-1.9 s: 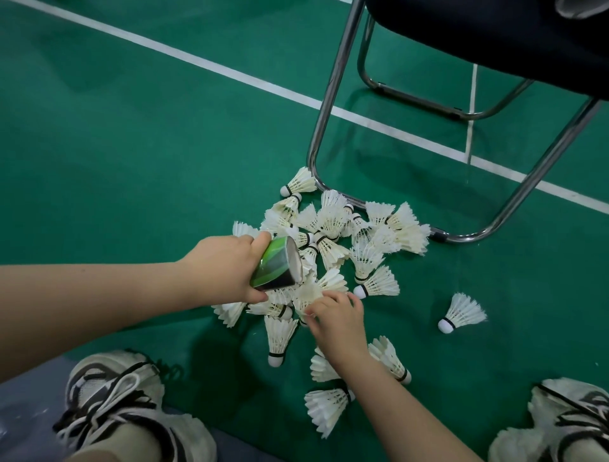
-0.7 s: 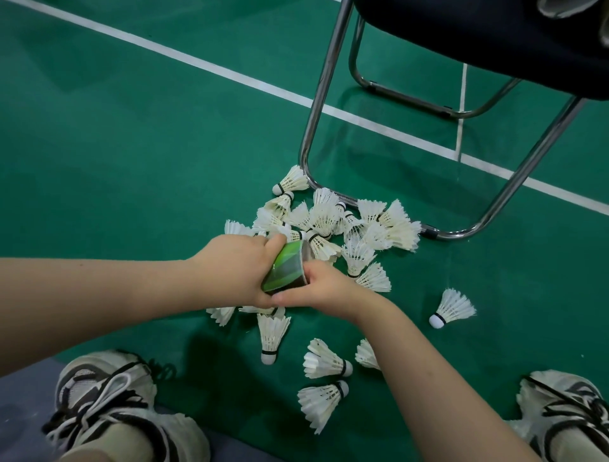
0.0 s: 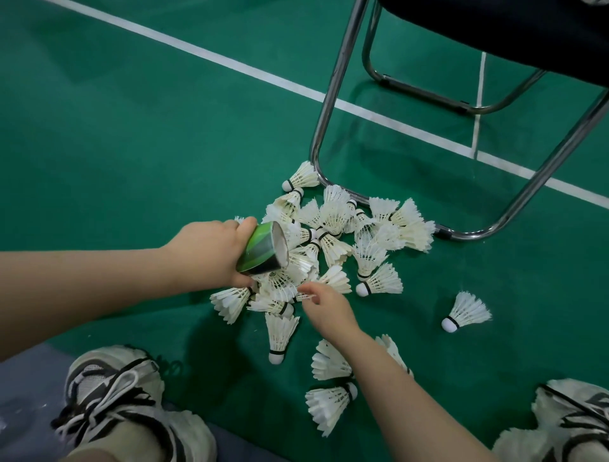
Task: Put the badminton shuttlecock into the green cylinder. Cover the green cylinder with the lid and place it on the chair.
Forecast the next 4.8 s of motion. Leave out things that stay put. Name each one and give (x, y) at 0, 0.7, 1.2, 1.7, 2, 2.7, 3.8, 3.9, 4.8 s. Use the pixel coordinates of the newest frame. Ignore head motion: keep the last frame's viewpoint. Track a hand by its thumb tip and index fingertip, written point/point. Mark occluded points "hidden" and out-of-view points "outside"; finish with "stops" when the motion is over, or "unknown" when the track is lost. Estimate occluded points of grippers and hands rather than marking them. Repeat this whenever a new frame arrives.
green shuttlecock tube: (257, 251) (265, 259) (273, 255) (292, 251) (295, 255) (281, 282) (255, 251) (278, 238) (460, 37)
white feather shuttlecock: (333, 248) (333, 244) (334, 241) (352, 235) (343, 245) hidden hidden hidden hidden
left hand: (261, 277)/(253, 223) (265, 285)/(259, 233) (274, 280)/(268, 230) (290, 276)/(283, 226) (293, 279)/(287, 230) (283, 307)/(272, 260) (381, 210)/(347, 146) (413, 189)/(373, 117) outside
right hand: (306, 298)/(295, 286) (340, 263)/(341, 256) (349, 244)/(345, 237) (363, 243)/(371, 243) (352, 250)/(362, 244) (287, 320)/(271, 292) (397, 153)/(400, 148) (436, 114)/(424, 118) outside

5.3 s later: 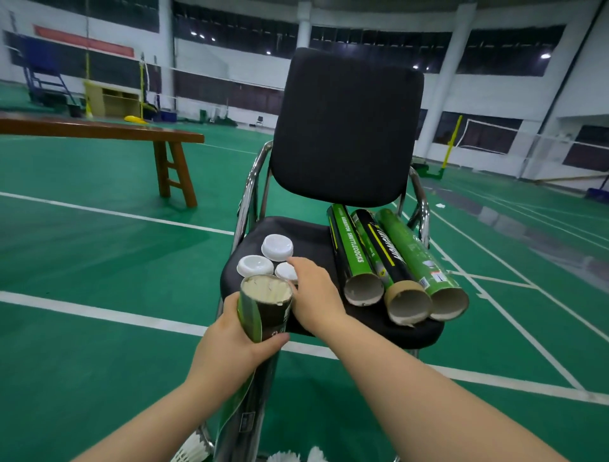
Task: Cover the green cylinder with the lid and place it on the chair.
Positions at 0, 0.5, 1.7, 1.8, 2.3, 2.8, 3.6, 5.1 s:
green shuttlecock tube: (251, 376) (251, 372) (244, 406) (241, 414) (243, 435) (243, 429) (249, 422) (272, 417)
white plastic lid: (286, 272) (289, 276) (261, 303) (263, 310) (280, 340) (279, 346) (282, 355) (285, 374)
left hand: (287, 331)/(252, 294) (283, 330)/(248, 294) (291, 363)/(257, 312) (291, 370)/(257, 314) (300, 395)/(271, 327) (303, 404)/(274, 335) (306, 411)/(272, 336) (309, 443)/(289, 372)
right hand: (285, 277)/(284, 260) (278, 293)/(275, 272) (254, 271)/(247, 273) (253, 279)/(249, 283) (270, 314)/(262, 314) (283, 314)/(267, 313) (279, 326)/(260, 327) (232, 385)/(270, 302)

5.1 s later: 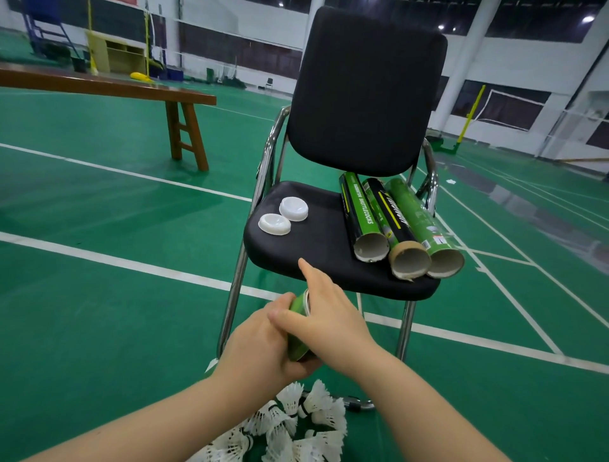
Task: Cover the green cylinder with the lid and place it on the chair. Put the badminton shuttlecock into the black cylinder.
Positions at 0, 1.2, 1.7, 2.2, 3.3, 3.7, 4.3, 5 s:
green shuttlecock tube: (296, 333) (355, 165) (369, 181) (360, 214) (340, 223) (340, 207) (344, 212) (344, 212)
black and green shuttlecock tube: (361, 215) (361, 215) (361, 215) (361, 215) (361, 215) (361, 215) (376, 253) (430, 242)
white plastic lid: (306, 303) (422, 179) (375, 232) (342, 255) (333, 263) (334, 253) hidden hidden
left hand: (323, 353)/(309, 304) (376, 219)/(420, 113) (367, 215)/(384, 166) (356, 244)/(362, 209) (333, 267)/(350, 216) (341, 265)/(354, 210) (396, 290)/(418, 244) (486, 318)/(525, 252)
right hand: (267, 305)/(295, 248) (389, 205)/(442, 110) (365, 232)/(407, 195) (343, 268)/(354, 229) (349, 234)/(356, 211) (348, 227)/(362, 221) (424, 335)/(454, 304) (500, 345)/(597, 306)

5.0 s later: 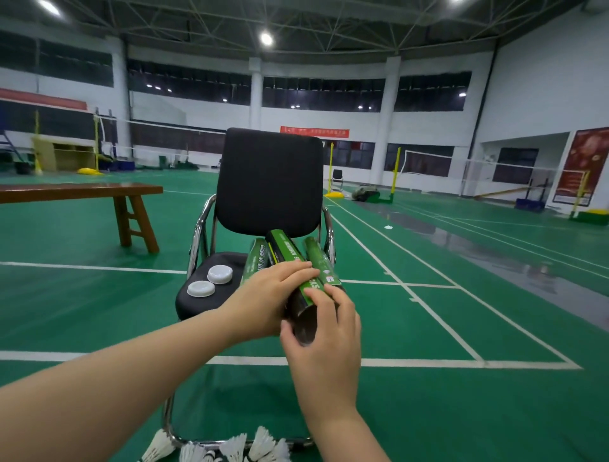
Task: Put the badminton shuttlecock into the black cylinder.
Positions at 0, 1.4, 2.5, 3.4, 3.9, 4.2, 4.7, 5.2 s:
black and green shuttlecock tube: (294, 278) (206, 393) outside outside outside outside outside outside
white feather shuttlecock: hidden outside outside (175, 446) hidden hidden hidden hidden
left hand: (297, 314)/(315, 273) (188, 430)/(203, 367) outside/(126, 460) outside outside outside outside outside
right hand: (282, 322)/(306, 290) (197, 406)/(211, 365) outside (183, 440)/(180, 457) outside (207, 440)/(198, 448) outside outside

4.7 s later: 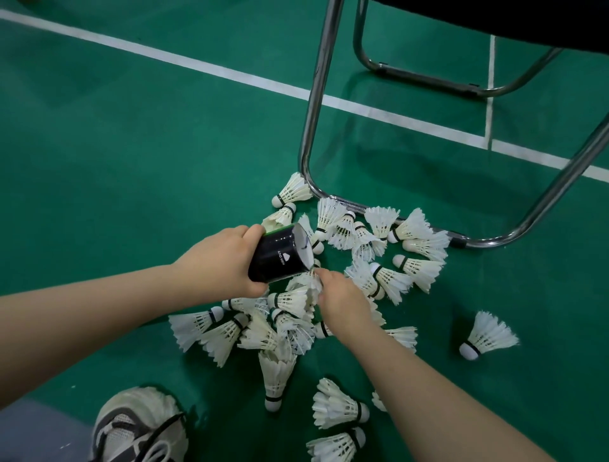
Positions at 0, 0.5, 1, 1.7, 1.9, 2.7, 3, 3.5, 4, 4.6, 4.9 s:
black and green shuttlecock tube: (274, 255) (258, 260) (261, 266) (268, 267) (270, 261) (262, 265) (262, 265) (261, 269) (267, 268) (277, 268) (279, 269)
white feather shuttlecock: (305, 284) (320, 268) (313, 267) (307, 254) (304, 248) hidden hidden hidden hidden hidden hidden
white feather shuttlecock: (363, 278) (363, 278) (363, 278) (363, 278) (363, 278) (363, 278) (368, 274) (375, 269) (372, 256) (330, 246) (314, 268)
white feather shuttlecock: (291, 302) (291, 302) (291, 302) (291, 302) (291, 302) (309, 302) (327, 292) stops
left hand: (269, 280)/(263, 243) (252, 286)/(246, 250) (253, 292)/(251, 254) (265, 291)/(262, 252) (266, 287)/(261, 249) (256, 291)/(251, 254) (256, 290)/(250, 254) (257, 294)/(252, 255) (262, 294)/(257, 254) (272, 293)/(267, 256) (274, 295)/(269, 255)
right hand: (324, 287)/(317, 264) (334, 264)/(339, 243) (332, 263)/(329, 255) (327, 233)/(329, 228) (307, 242)/(292, 262) (321, 304)/(312, 278) (344, 287)/(349, 261) (378, 288)/(349, 274) (391, 243)/(384, 229) (340, 256)/(335, 240) (317, 296)/(291, 276)

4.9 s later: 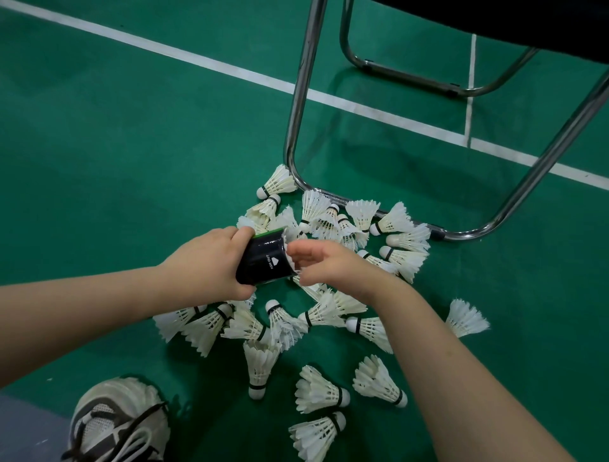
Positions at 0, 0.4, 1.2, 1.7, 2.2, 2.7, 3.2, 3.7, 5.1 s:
black and green shuttlecock tube: (262, 258) (270, 257) (261, 263) (260, 262) (257, 263) (271, 267) (262, 261) (262, 260) (250, 266)
white feather shuttlecock: (322, 312) (322, 312) (310, 312) (331, 251) (290, 244) hidden hidden hidden hidden
white feather shuttlecock: (378, 264) (378, 264) (378, 264) (378, 264) (378, 264) (378, 264) (377, 265) (375, 245) hidden
left hand: (257, 283)/(252, 245) (263, 284)/(258, 245) (257, 287)/(251, 247) (255, 286)/(250, 248) (256, 288)/(251, 251) (267, 292)/(266, 252) (258, 287)/(252, 248) (256, 286)/(252, 246) (269, 285)/(269, 239)
right hand: (298, 284)/(273, 265) (315, 234)/(309, 240) (302, 312)/(316, 318) (340, 252)/(337, 256) (274, 259)/(264, 266) (288, 244)/(283, 264) (386, 269)/(392, 253) (376, 250)/(374, 240) (281, 249)/(277, 265)

